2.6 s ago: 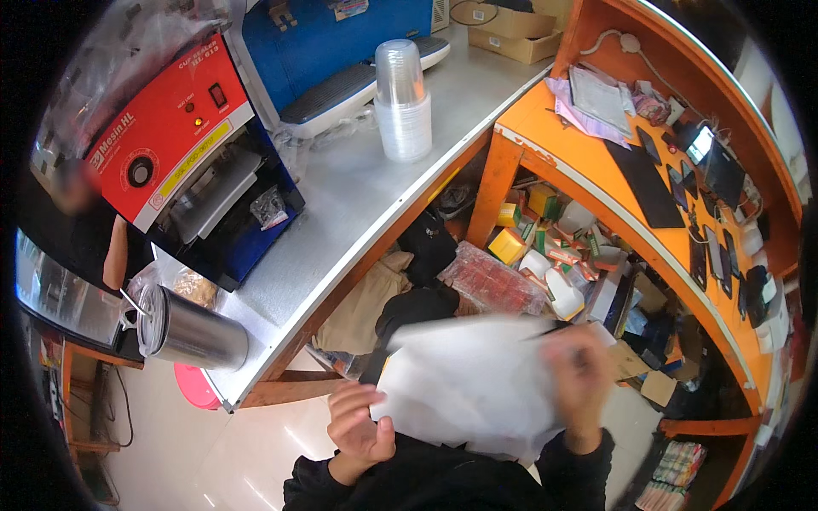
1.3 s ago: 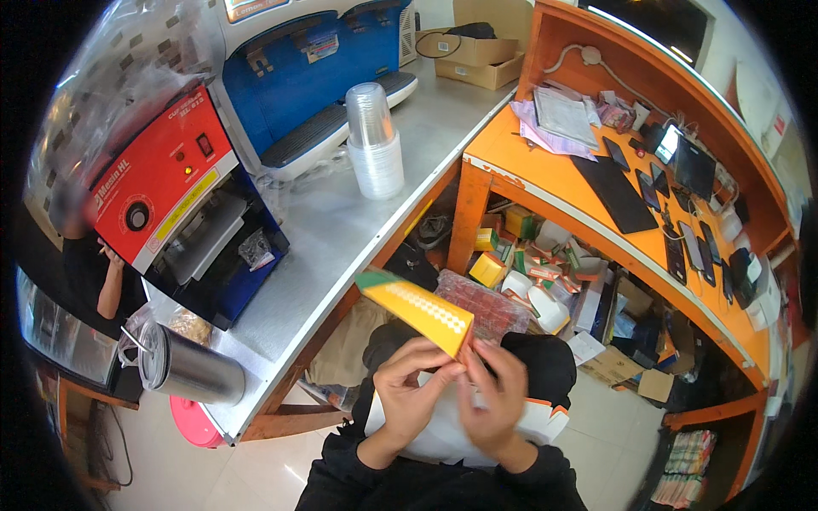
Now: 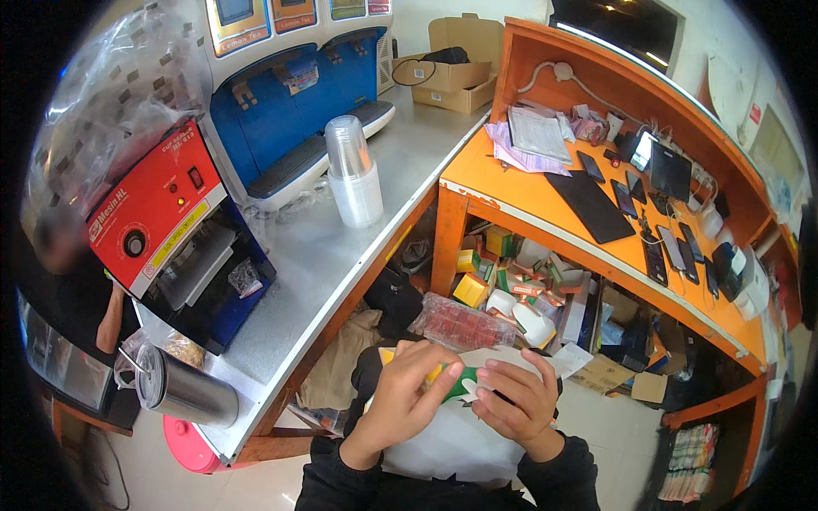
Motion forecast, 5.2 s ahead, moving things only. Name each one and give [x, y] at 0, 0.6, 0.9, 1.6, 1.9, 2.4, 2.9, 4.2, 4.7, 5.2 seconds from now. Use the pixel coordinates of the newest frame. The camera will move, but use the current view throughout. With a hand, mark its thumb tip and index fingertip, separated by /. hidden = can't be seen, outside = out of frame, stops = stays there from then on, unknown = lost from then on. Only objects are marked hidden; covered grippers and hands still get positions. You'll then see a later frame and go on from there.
printed paper food box: [454, 381] [487, 348] [513, 261] [379, 358] [390, 398] [385, 347] [443, 330] [448, 359] [460, 354] [463, 343]
left hand: [461, 371]/[455, 367] [445, 426]/[429, 412] [477, 405]/[489, 403] [434, 358]/[420, 336] [429, 387]/[415, 364] [437, 368]/[423, 350] [394, 377]/[400, 339] [414, 376]/[409, 354] [456, 354]/[435, 320] [461, 372]/[453, 379]
right hand: [475, 394]/[480, 394] [469, 412]/[480, 390] [492, 393]/[518, 342] [483, 386]/[497, 374] [473, 371]/[482, 364] [431, 392]/[447, 355] [526, 352]/[525, 338] [509, 421]/[516, 349] [484, 364]/[490, 354] [471, 389]/[483, 391]

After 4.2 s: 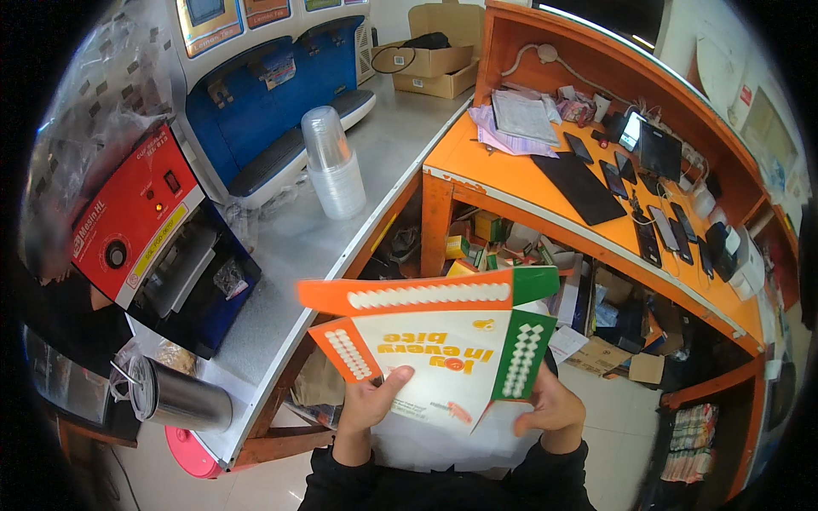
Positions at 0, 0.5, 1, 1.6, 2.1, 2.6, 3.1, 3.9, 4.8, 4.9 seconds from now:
printed paper food box: [437, 351] [449, 347] [451, 335] [455, 361] [460, 404] [448, 388] [442, 369] [467, 320] hidden hidden
left hand: [403, 370]/[398, 347] [444, 347]/[420, 312] [450, 365]/[442, 373] [452, 407]/[426, 408] [467, 380]/[456, 354] [451, 359]/[440, 351] [461, 364]/[458, 353] [477, 381]/[493, 366] [386, 426]/[374, 396] [385, 428]/[375, 399]
right hand: [503, 414]/[507, 338] [474, 355]/[480, 345] [462, 381]/[474, 384] [447, 414]/[435, 400] [485, 384]/[477, 355] [488, 369]/[494, 357] [477, 364]/[487, 361] [486, 359]/[516, 313] [481, 345]/[477, 320] [464, 373]/[458, 344]

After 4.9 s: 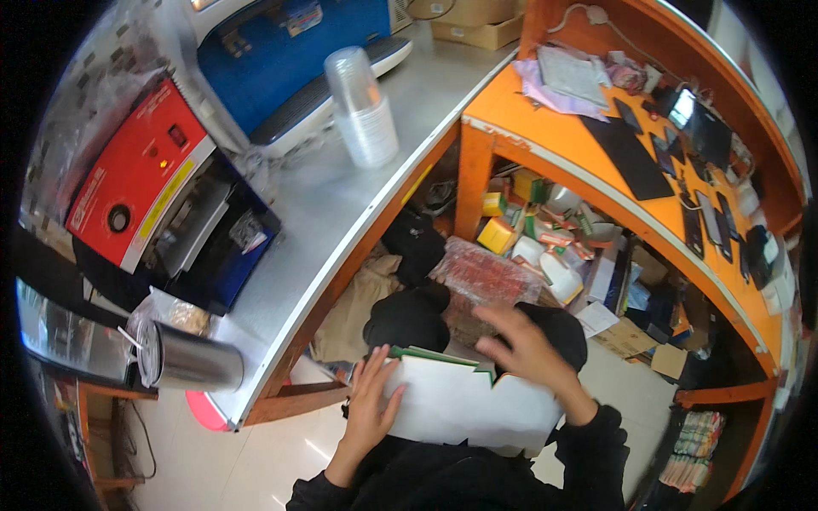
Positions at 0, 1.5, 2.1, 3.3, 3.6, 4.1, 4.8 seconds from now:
steel tumbler with lid and straw: [189, 360] [329, 407] [461, 451] [471, 468] stops
left hand: [402, 392]/[394, 360] [346, 428]/[321, 337] [454, 467]/[461, 366] [457, 439]/[468, 408] [460, 440]/[468, 405] [458, 438]/[472, 399] [459, 437]/[471, 399]
right hand: [491, 340]/[489, 307] [457, 398]/[450, 326] [482, 492]/[459, 452] outside outside outside/[456, 509] outside/[454, 510]

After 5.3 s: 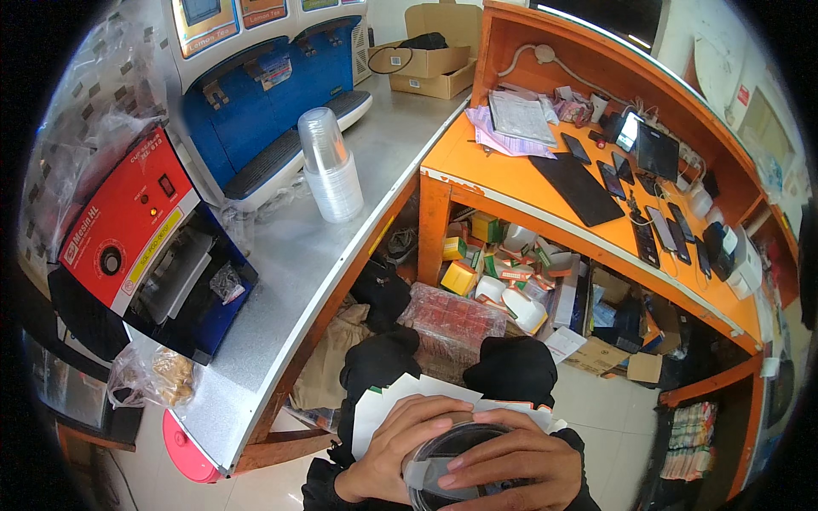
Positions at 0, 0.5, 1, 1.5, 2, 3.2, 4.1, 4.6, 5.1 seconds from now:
steel tumbler with lid and straw: [463, 471] [463, 470] [445, 447] [395, 445] [200, 425] [173, 409] stops
printed paper food box: [390, 400] [390, 400] [390, 400] [390, 400] [390, 400] [430, 442] [455, 285] [417, 324] [400, 292]
left hand: [446, 454]/[450, 418] [451, 462]/[448, 417] [454, 481]/[426, 394] [425, 469]/[373, 385] [247, 442]/[176, 411] [405, 421]/[395, 402] [408, 383]/[377, 338] [432, 370]/[430, 358] [426, 363]/[417, 345]
right hand: outside outside [440, 495]/[434, 406] [400, 480]/[362, 434] [378, 398]/[370, 336] [439, 415]/[440, 406] [445, 378]/[453, 376] [451, 368]/[467, 365] [417, 387]/[420, 352]

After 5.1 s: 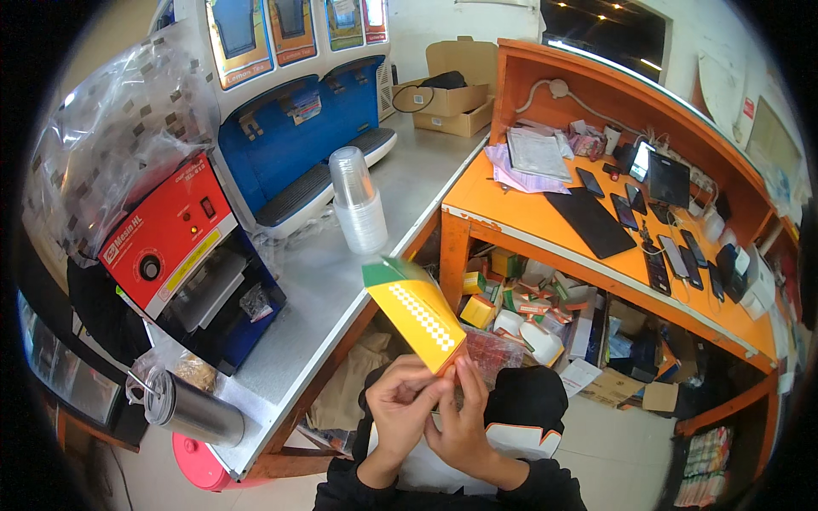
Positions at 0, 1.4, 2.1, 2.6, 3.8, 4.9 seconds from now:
printed paper food box: [419, 317] [459, 387] [426, 345] [397, 405] [441, 354] [423, 352]
left hand: [440, 381]/[432, 365] [460, 428]/[450, 416] [443, 381]/[426, 343] [442, 383]/[431, 363] [418, 388]/[416, 363] [414, 405]/[412, 378]
right hand: [430, 405]/[435, 371] [471, 418]/[488, 390] [469, 388]/[464, 376] [475, 387]/[483, 383] [519, 367]/[516, 357] [489, 412]/[503, 401]

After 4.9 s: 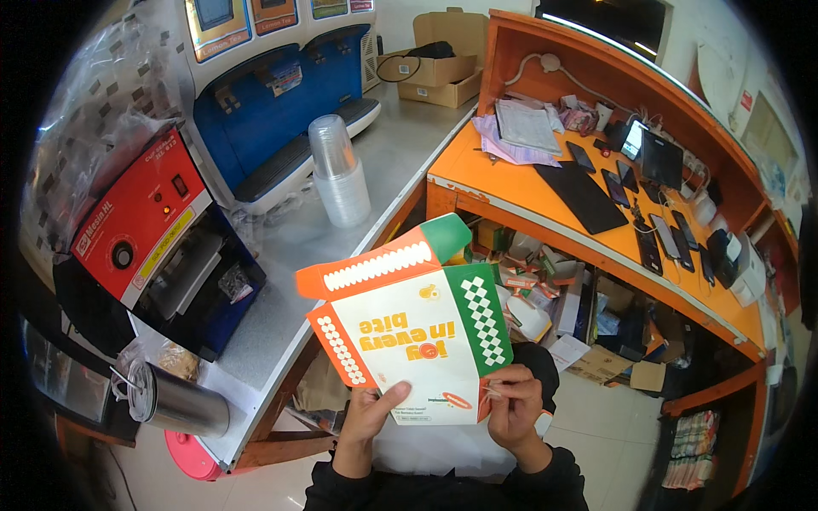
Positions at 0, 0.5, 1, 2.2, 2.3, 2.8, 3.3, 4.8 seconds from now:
printed paper food box: [409, 332] [469, 348] [457, 363] [478, 352] [470, 354] [445, 380] [450, 380] [433, 334]
left hand: [401, 386]/[398, 357] [437, 380]/[397, 333] [443, 353]/[436, 351] [457, 385]/[453, 387] [460, 392]/[453, 396] [375, 432]/[380, 408] [447, 397]/[428, 377] [443, 377]/[437, 363]
right hand: [480, 394]/[495, 382] [533, 332]/[535, 319] [474, 377]/[487, 371] [465, 403]/[470, 397] [463, 404]/[469, 395] [426, 446]/[416, 423] [463, 407]/[469, 369] [449, 402]/[472, 363]

